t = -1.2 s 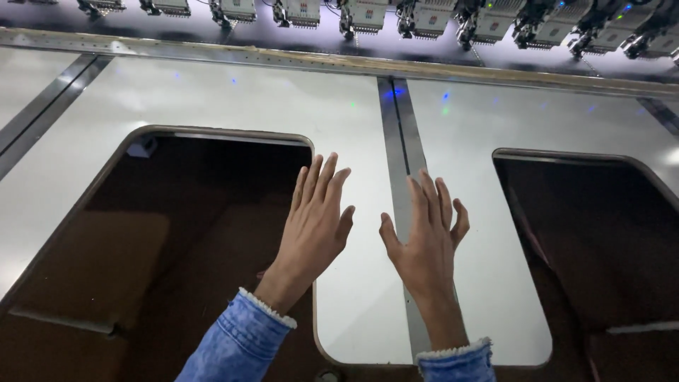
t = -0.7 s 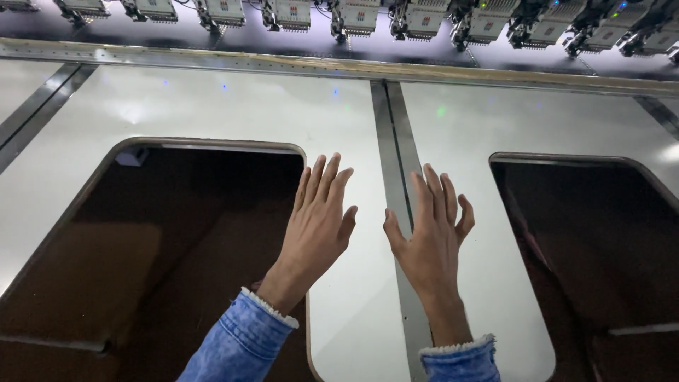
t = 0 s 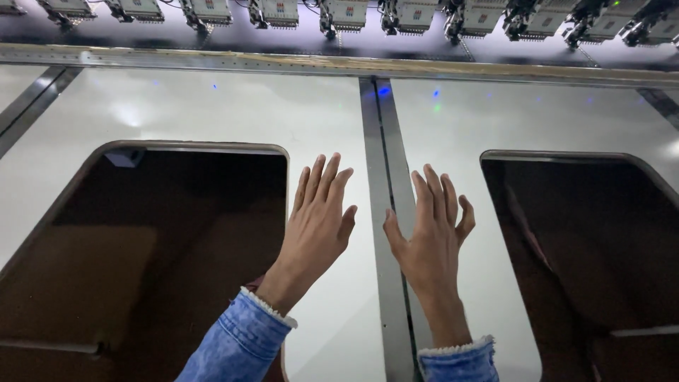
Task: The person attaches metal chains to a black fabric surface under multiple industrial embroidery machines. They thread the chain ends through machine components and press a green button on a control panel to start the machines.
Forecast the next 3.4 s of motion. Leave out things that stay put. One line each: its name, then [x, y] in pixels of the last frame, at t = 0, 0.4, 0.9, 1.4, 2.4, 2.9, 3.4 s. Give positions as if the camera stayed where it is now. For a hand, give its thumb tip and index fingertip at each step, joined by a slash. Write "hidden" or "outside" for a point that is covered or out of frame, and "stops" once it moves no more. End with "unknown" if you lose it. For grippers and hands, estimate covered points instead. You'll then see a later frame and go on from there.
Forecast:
left hand: [357, 210]/[352, 174] [458, 235]/[449, 198] outside/[656, 230] outside outside outside outside
right hand: [390, 214]/[414, 178] [492, 242]/[519, 204] outside outside outside outside outside

